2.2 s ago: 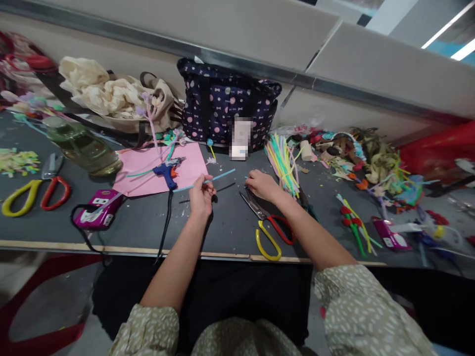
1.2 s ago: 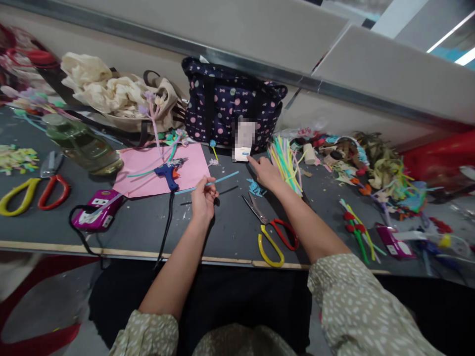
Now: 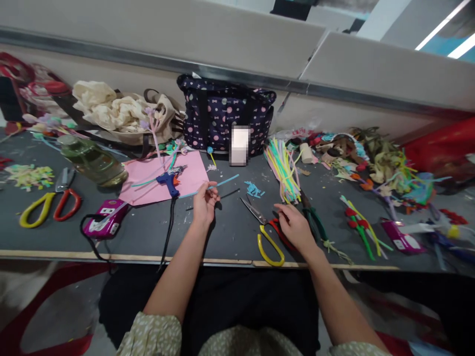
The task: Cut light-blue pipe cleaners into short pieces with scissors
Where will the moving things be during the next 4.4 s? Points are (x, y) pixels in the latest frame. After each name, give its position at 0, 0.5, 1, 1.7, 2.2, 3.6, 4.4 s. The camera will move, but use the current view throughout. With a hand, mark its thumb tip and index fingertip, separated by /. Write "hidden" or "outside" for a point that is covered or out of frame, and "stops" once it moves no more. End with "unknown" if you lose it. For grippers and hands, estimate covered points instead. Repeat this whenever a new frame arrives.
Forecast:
right hand: (281, 213)/(273, 206) (269, 195)/(261, 189) (255, 168)/(251, 151) (249, 155)/(246, 137) (258, 168)/(255, 155) (276, 243)/(270, 224) (270, 241)/(268, 218)

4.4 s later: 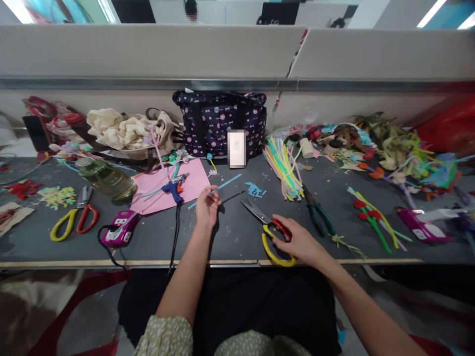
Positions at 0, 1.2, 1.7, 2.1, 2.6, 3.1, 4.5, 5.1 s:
scissors with yellow and red handles: (269, 225) (272, 213) (273, 211) (272, 211) (273, 212) (267, 210) (269, 211) (264, 215)
light-blue pipe cleaner: (215, 191) (225, 195) (227, 196) (226, 196) (226, 198) (225, 201) (226, 201) (221, 196)
left hand: (212, 190)/(215, 188) (225, 192)/(229, 192) (228, 194)/(232, 194) (228, 194)/(232, 195) (229, 195)/(233, 196) (231, 198)/(235, 200) (231, 197)/(235, 200) (224, 192)/(227, 194)
right hand: (274, 239)/(271, 217) (269, 216)/(264, 214) (269, 212)/(265, 212) (268, 213)/(264, 212) (268, 214)/(266, 216) (260, 213)/(262, 217) (262, 220)/(260, 217) (262, 222)/(259, 218)

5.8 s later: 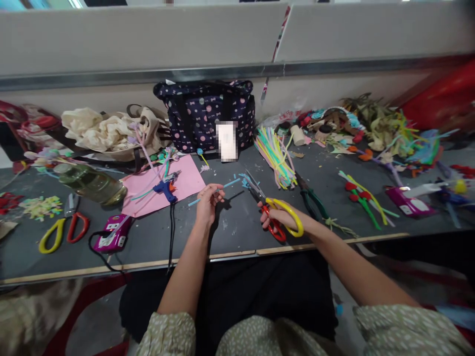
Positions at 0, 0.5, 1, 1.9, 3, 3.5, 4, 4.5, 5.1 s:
light-blue pipe cleaner: (215, 192) (217, 194) (220, 194) (221, 195) (218, 184) (222, 186) (227, 190) stops
left hand: (218, 187)/(222, 188) (224, 188)/(227, 189) (227, 189)/(230, 191) (228, 189)/(232, 193) (209, 184)/(215, 188) (213, 185)/(220, 188) (221, 186)/(227, 191) (224, 187)/(230, 192) (225, 187)/(230, 194)

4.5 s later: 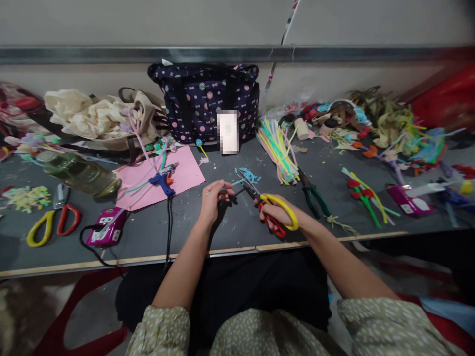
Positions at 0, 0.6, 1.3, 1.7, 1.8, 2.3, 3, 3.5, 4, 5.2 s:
left hand: (225, 182)/(231, 187) (226, 181)/(230, 189) (218, 180)/(223, 188) (217, 179)/(221, 187) (213, 178)/(217, 185) (208, 178)/(211, 183) (212, 179)/(218, 183) (223, 181)/(228, 187) (226, 182)/(230, 188) (227, 182)/(231, 190)

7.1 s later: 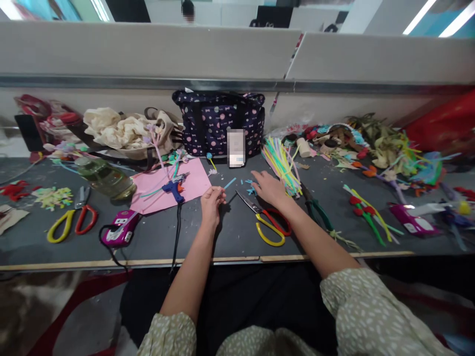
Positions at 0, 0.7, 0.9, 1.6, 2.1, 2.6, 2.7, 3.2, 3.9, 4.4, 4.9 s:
right hand: (254, 183)/(252, 173) (245, 174)/(243, 163) (245, 173)/(243, 162) (243, 170)/(242, 159) (266, 202)/(263, 195) (269, 218)/(264, 209) (269, 213)/(264, 204) (256, 179)/(252, 168) (248, 160)/(243, 145) (247, 158)/(242, 144) (249, 155)/(243, 140)

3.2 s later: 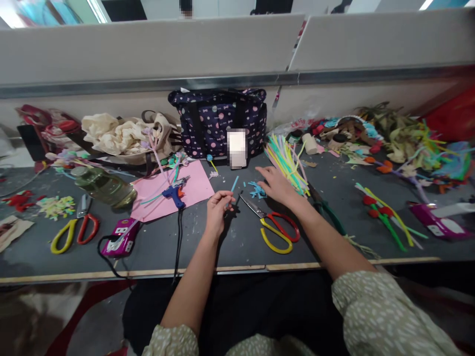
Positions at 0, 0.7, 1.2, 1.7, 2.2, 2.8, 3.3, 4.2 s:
right hand: (260, 182)/(255, 169) (250, 161)/(244, 145) (249, 159)/(243, 144) (251, 155)/(244, 140) (250, 158)/(244, 144) (250, 154)/(244, 139) (249, 157)/(243, 143) (255, 166)/(249, 151)

